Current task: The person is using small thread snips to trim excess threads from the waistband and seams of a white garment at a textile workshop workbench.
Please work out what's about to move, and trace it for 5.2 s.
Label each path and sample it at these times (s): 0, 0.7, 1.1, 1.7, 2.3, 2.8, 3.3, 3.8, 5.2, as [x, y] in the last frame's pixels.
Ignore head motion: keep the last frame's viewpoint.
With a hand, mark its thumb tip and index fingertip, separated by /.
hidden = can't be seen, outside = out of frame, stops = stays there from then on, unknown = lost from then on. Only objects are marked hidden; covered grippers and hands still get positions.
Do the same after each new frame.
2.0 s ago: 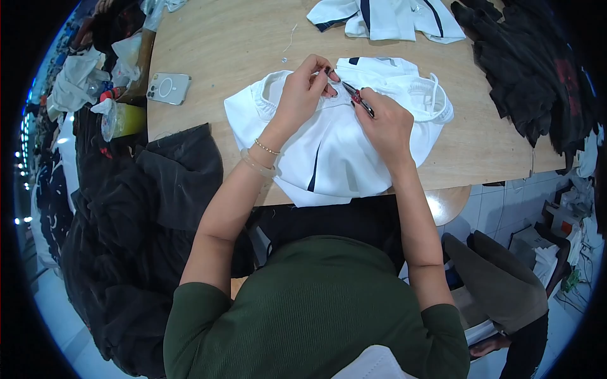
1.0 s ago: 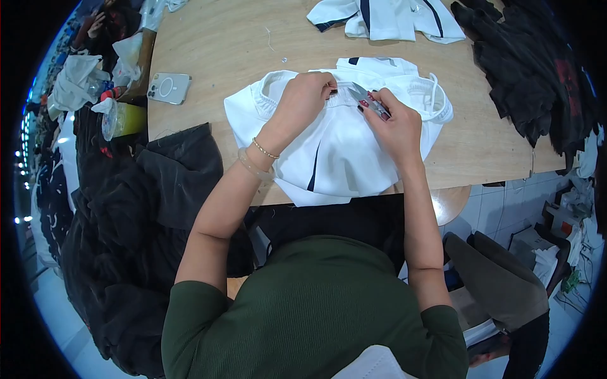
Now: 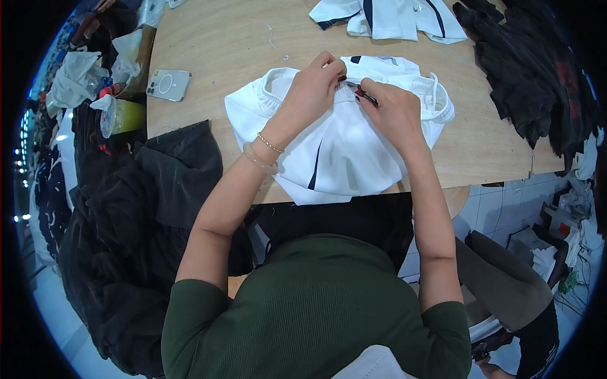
red-handled thread snips: [362, 94] [405, 96] [404, 98] [387, 108] stops
left hand: [336, 78]/[340, 74] [337, 71]/[337, 70] [351, 84]/[349, 80] [353, 85]/[352, 85] [352, 85]/[349, 86] [341, 75]/[340, 75] [343, 85]/[340, 81] [341, 95]/[342, 86] [338, 91]/[339, 80]
right hand: [364, 98]/[367, 93] [400, 104]/[407, 99] [399, 106]/[406, 102] [386, 114]/[392, 108] [385, 114]/[394, 109] [379, 113]/[389, 109] [384, 114]/[393, 110] stops

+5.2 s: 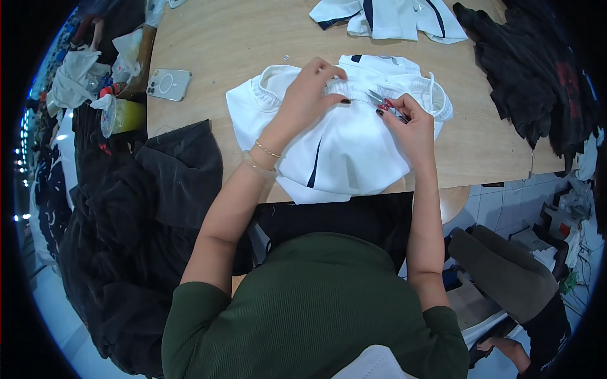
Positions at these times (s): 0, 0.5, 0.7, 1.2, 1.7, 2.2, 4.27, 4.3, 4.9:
white shorts with navy stripes: [341, 133] [341, 132] [341, 132] [340, 131] [340, 133] [341, 133] [340, 133] [340, 133] [333, 123]
red-handled thread snips: [386, 105] [386, 104] [385, 105] [387, 105] [386, 104] [388, 104] [370, 91] [369, 91] [453, 84]
left hand: [338, 90]/[338, 80] [342, 95]/[345, 91] [339, 94]/[340, 91] [320, 141]/[317, 139] [340, 102]/[336, 100] [340, 101]/[333, 87] [336, 78]/[337, 74] [336, 78]/[337, 73] [373, 193]/[395, 181]
right hand: [385, 114]/[393, 112] [384, 114]/[394, 112] [384, 114]/[393, 112] [385, 115]/[394, 113] [384, 115]/[393, 113] [384, 113]/[394, 113] [370, 97]/[374, 93] [370, 97]/[374, 93] [446, 91]/[446, 87]

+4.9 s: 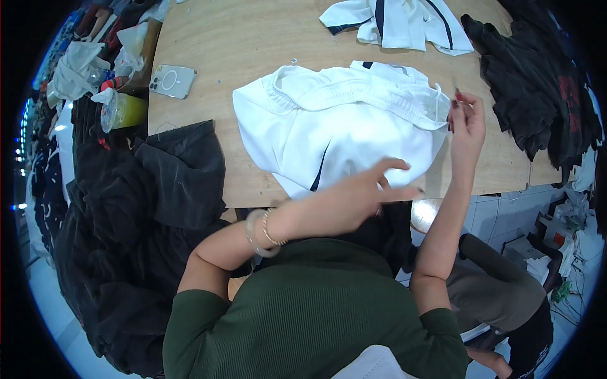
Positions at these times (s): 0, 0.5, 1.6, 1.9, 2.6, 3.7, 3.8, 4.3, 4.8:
white shorts with navy stripes: [340, 131] [346, 133] [351, 120] [367, 131] [349, 118] stops
red-handled thread snips: [458, 97] [447, 112] [473, 131] [480, 141] [478, 145] [480, 149] [478, 143] [440, 135] [439, 133]
left hand: [376, 201]/[399, 190] [268, 78]/[251, 81] [220, 66]/[228, 61] [354, 104]/[357, 93] [411, 115]/[411, 107] [415, 111]/[412, 107] [412, 108]/[411, 104] [418, 106]/[424, 94] [419, 107]/[424, 94]
right hand: [451, 103]/[451, 99] [441, 110]/[451, 118] [460, 126]/[457, 118] [461, 131]/[462, 124] [469, 129]/[467, 129] [481, 143]/[478, 142] [477, 140]/[476, 140] [437, 137]/[447, 138] [436, 132]/[444, 134]

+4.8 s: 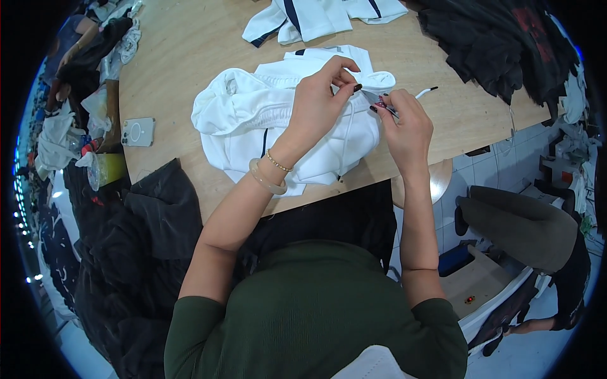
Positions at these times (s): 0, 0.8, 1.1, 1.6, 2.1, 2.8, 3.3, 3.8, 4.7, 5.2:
white shorts with navy stripes: [282, 121] [292, 121] [289, 121] [299, 117] [298, 124] [298, 127] [299, 121] [302, 117] [348, 95] [294, 56]
red-handled thread snips: [383, 105] [426, 95] [419, 80] [416, 72] [435, 101] [444, 98] [442, 90] [432, 50] [480, 40] hidden
left hand: [353, 86]/[354, 72] [339, 206]/[351, 195] [202, 123]/[196, 101] [204, 105]/[222, 99] [183, 130]/[202, 116] [188, 133]/[204, 120] [213, 134]/[213, 108] [221, 99]/[232, 84] [267, 150]/[276, 151] [98, 130]/[101, 129]
right hand: [380, 106]/[390, 105] [415, 87]/[419, 92] [402, 74]/[403, 84] [402, 75]/[391, 70] [409, 110]/[396, 98] [438, 103]/[420, 89] [420, 89]/[418, 76] [400, 62]/[409, 57] [461, 36]/[456, 31] [546, 61]/[541, 46]

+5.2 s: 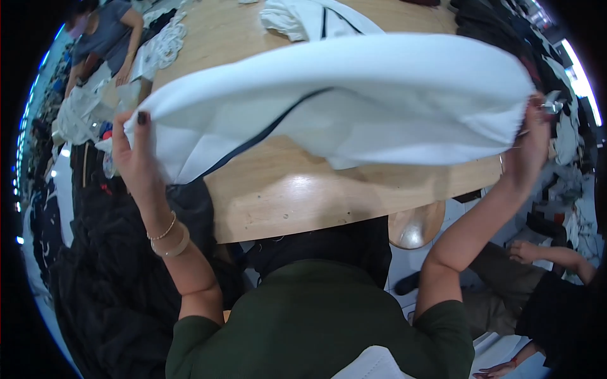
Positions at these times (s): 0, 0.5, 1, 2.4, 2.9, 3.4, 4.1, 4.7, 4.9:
white shorts with navy stripes: [341, 99] [327, 147] [322, 147] [321, 148] [321, 147] [335, 148] [313, 142] stops
red-handled thread snips: [548, 107] [438, 147] [427, 139] [400, 186] [403, 185] [425, 160] [389, 136] [380, 151] [366, 169]
left hand: [143, 116]/[144, 116] [278, 142]/[278, 129] [391, 174]/[394, 164] [390, 157]/[387, 157] [388, 154]/[386, 155] [315, 116]/[325, 129] [350, 176]/[345, 157] [340, 159]/[339, 158] [340, 158]/[338, 156]
right hand: [523, 103]/[520, 91] [421, 147]/[419, 144] [410, 139]/[407, 135] [396, 188]/[404, 192] [398, 186]/[406, 190] [422, 169]/[420, 164] [392, 133]/[382, 133] [377, 154]/[382, 153] [363, 169]/[372, 168]

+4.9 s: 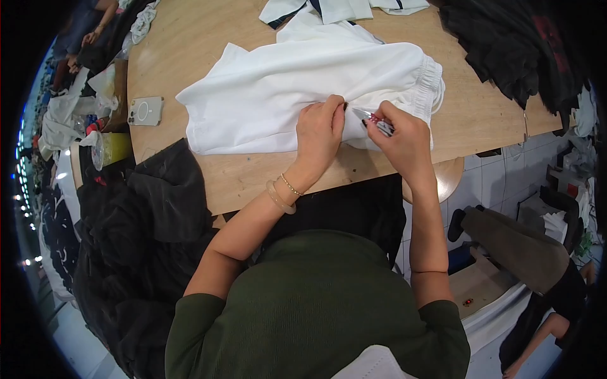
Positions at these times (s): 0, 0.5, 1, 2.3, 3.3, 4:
white shorts with navy stripes: [308, 90] [306, 92] [307, 89] [329, 100] [363, 93] [364, 83]
red-handled thread snips: [374, 120] [364, 118] [365, 114] [369, 70] [506, 64] [498, 61]
right hand: [370, 121]/[382, 119] [364, 119]/[373, 118] [364, 116]/[372, 115] [322, 69]/[322, 65] [475, 44]/[474, 46] [467, 43]/[468, 48]

